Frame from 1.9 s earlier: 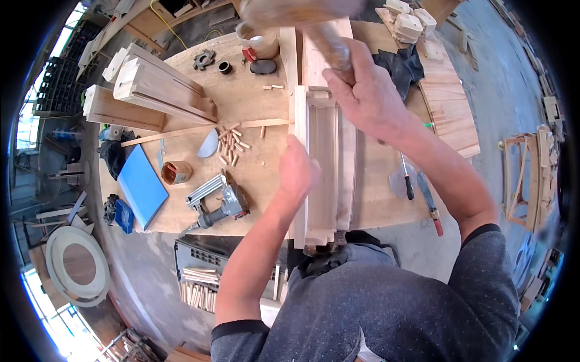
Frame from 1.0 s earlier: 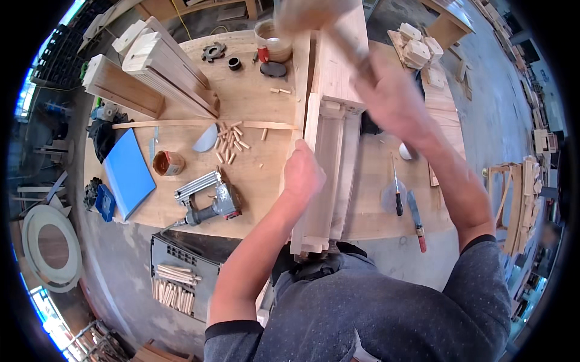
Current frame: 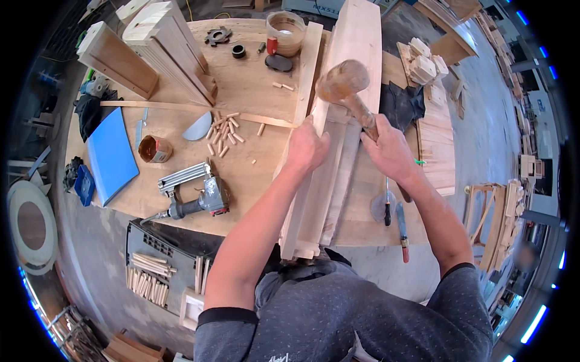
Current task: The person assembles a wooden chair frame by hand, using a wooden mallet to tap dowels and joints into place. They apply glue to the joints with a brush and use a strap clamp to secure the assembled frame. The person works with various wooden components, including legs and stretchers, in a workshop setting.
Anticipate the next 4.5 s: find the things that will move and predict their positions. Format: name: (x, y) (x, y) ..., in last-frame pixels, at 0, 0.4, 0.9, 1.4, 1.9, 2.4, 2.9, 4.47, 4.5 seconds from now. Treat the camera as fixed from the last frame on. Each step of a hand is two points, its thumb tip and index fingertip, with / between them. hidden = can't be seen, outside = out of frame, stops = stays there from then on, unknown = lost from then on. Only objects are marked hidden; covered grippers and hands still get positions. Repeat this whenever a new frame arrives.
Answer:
wooden mallet: (352, 98) (367, 51) (349, 80) (379, 170) (345, 203) (341, 210) (343, 209) (374, 153) (397, 151)
wooden chair leg assembly: (316, 181) (318, 179) (317, 176) (314, 179) (302, 166) (304, 157) (305, 156) (320, 175) (322, 173)
left hand: (326, 133)/(312, 121) (321, 137)/(315, 123) (324, 138)/(315, 128) (319, 140)/(308, 133) (303, 137)/(298, 130) (307, 134)/(300, 126) (307, 136)/(302, 132) (322, 200)/(306, 162) (322, 201)/(306, 162)
right hand: (367, 136)/(372, 122) (376, 107)/(386, 101) (371, 124)/(377, 113) (370, 202)/(376, 198) (343, 225)/(345, 221) (343, 237)/(346, 227) (344, 235)/(345, 226) (366, 193)/(382, 165) (372, 189)/(390, 163)

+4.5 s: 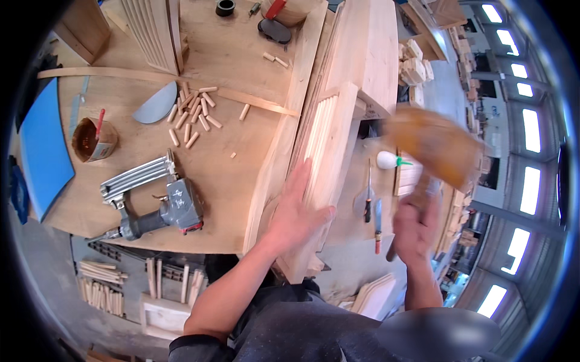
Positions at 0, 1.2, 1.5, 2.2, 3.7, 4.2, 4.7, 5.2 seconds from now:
wooden mallet: (429, 167) (365, 188) (366, 193) (355, 198) (393, 98) (397, 95) (479, 104) (472, 78)
wooden chair leg assembly: (326, 176) (331, 158) (320, 181) (308, 182) (319, 183) (321, 184) (322, 183) (319, 179)
left hand: (327, 209)/(304, 161) (341, 172)/(309, 127) (326, 170)/(315, 131) (314, 165)/(308, 144) (335, 124)/(318, 117) (333, 121)/(322, 115) (332, 123)/(320, 115) (330, 122)/(319, 111)
right hand: (400, 205)/(415, 176) (356, 215)/(355, 215) (345, 214)/(344, 216) (336, 219)/(335, 218) (379, 155)/(390, 122) (383, 156)/(396, 120) (419, 151)/(441, 120) (433, 147)/(451, 112)

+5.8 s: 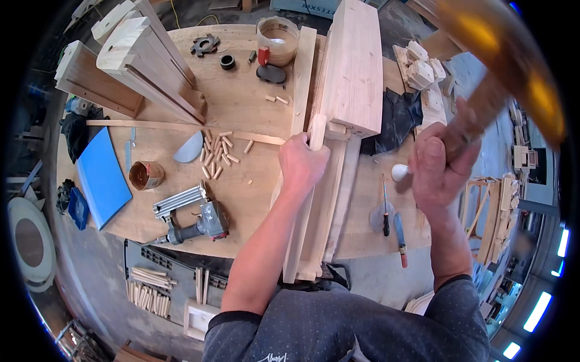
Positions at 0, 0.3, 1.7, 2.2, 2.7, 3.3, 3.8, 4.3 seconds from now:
wooden mallet: (494, 81) (345, 122) (382, 160) (368, 217) stops
wooden chair leg assembly: (315, 199) (315, 202) (314, 200) (300, 199) (295, 201) (294, 197) (293, 197) (301, 196)
metal bench clamp with lever handle: (310, 277) (310, 277) (310, 277) (310, 277) (295, 271) (296, 273) (297, 274) (287, 273)
left hand: (319, 147)/(313, 141) (323, 150)/(317, 145) (320, 149)/(310, 144) (297, 178)/(293, 175) (302, 176)/(299, 169) (302, 176)/(296, 167) (301, 175)/(296, 163) (303, 181)/(301, 169)
right hand: (400, 150)/(408, 123) (371, 165)/(375, 143) (386, 207)/(390, 200) (363, 240)/(370, 231) (295, 272)/(287, 263) (289, 278)/(281, 278) (296, 277)/(283, 277) (278, 283)/(286, 277)

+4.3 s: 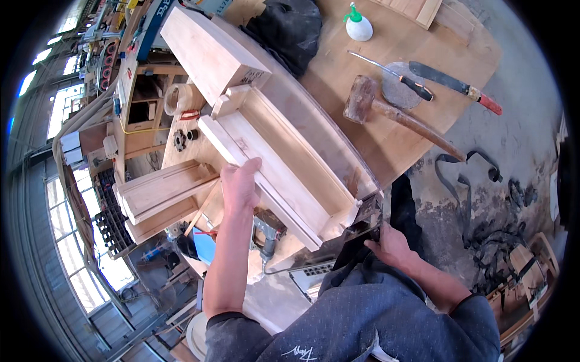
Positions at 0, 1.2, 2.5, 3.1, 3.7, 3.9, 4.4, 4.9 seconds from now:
wooden chair leg assembly: (279, 167) (244, 248) (255, 299) (301, 214) (306, 197) (294, 191) (287, 170) (296, 172)
left hand: (259, 162)/(259, 152) (221, 273)/(211, 246) (213, 285)/(230, 248) (264, 197)/(247, 191) (284, 202)/(255, 190) (277, 185)/(253, 179) (301, 154)/(272, 157) (314, 139)/(311, 105)
right hand: (370, 240)/(379, 228) (287, 313)/(267, 241) (288, 297)/(272, 275) (302, 231)/(304, 182) (346, 164)/(319, 162) (321, 198)/(319, 149) (409, 158)/(414, 137) (367, 143)/(368, 101)

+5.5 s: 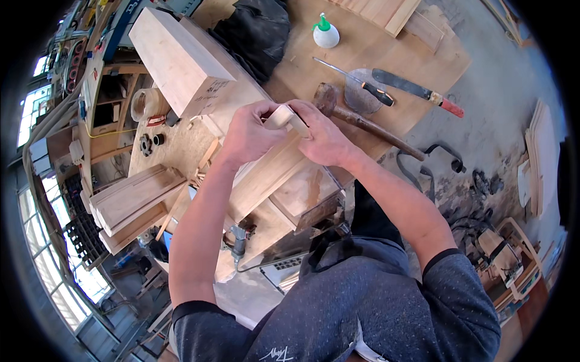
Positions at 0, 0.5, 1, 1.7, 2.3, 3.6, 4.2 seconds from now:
wooden mallet: (343, 114) (343, 114) (343, 114) (343, 114) (343, 114) (208, 54) (227, 72)
wooden chair leg assembly: (265, 172) (263, 171) (283, 183) (269, 160) (268, 149) (264, 143) (265, 142)
left hand: (285, 127)/(286, 116) (280, 129)/(277, 121) (282, 128)/(276, 120) (244, 95)/(237, 88) (243, 98)/(238, 87) (241, 98)/(240, 94) (244, 95)/(242, 92)
right hand: (303, 137)/(286, 107) (301, 138)/(283, 107) (305, 130)/(277, 108) (260, 88)/(258, 83) (258, 92)/(258, 84) (251, 85)/(223, 43) (266, 78)/(235, 44)

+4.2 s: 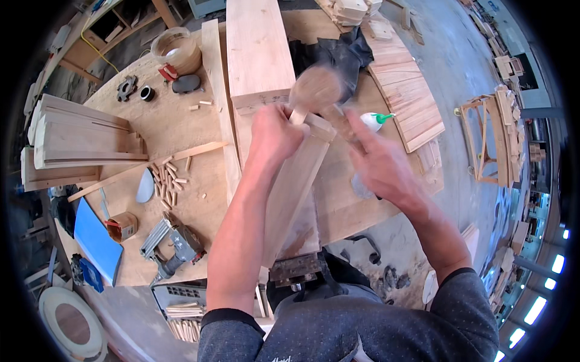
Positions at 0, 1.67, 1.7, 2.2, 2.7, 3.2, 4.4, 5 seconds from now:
wooden mallet: (326, 104) (348, 63) (322, 87) (317, 97) (293, 153) (334, 73) (364, 203) (364, 203)
wooden chair leg assembly: (290, 181) (286, 191) (284, 191) (284, 188) (276, 203) (278, 194) (291, 190) (295, 190)
left hand: (304, 128)/(296, 122) (266, 185)/(251, 172) (266, 185)/(252, 171) (265, 182)/(253, 169) (246, 234)/(234, 227) (242, 230)/(234, 223) (292, 228)/(289, 219) (289, 219)/(287, 220)
right hand: (359, 139)/(362, 95) (360, 133)/(361, 85) (350, 139)/(345, 96) (352, 138)/(345, 98) (335, 209)/(331, 155) (363, 141)/(374, 85) (335, 254)/(331, 226) (304, 289)/(302, 269)

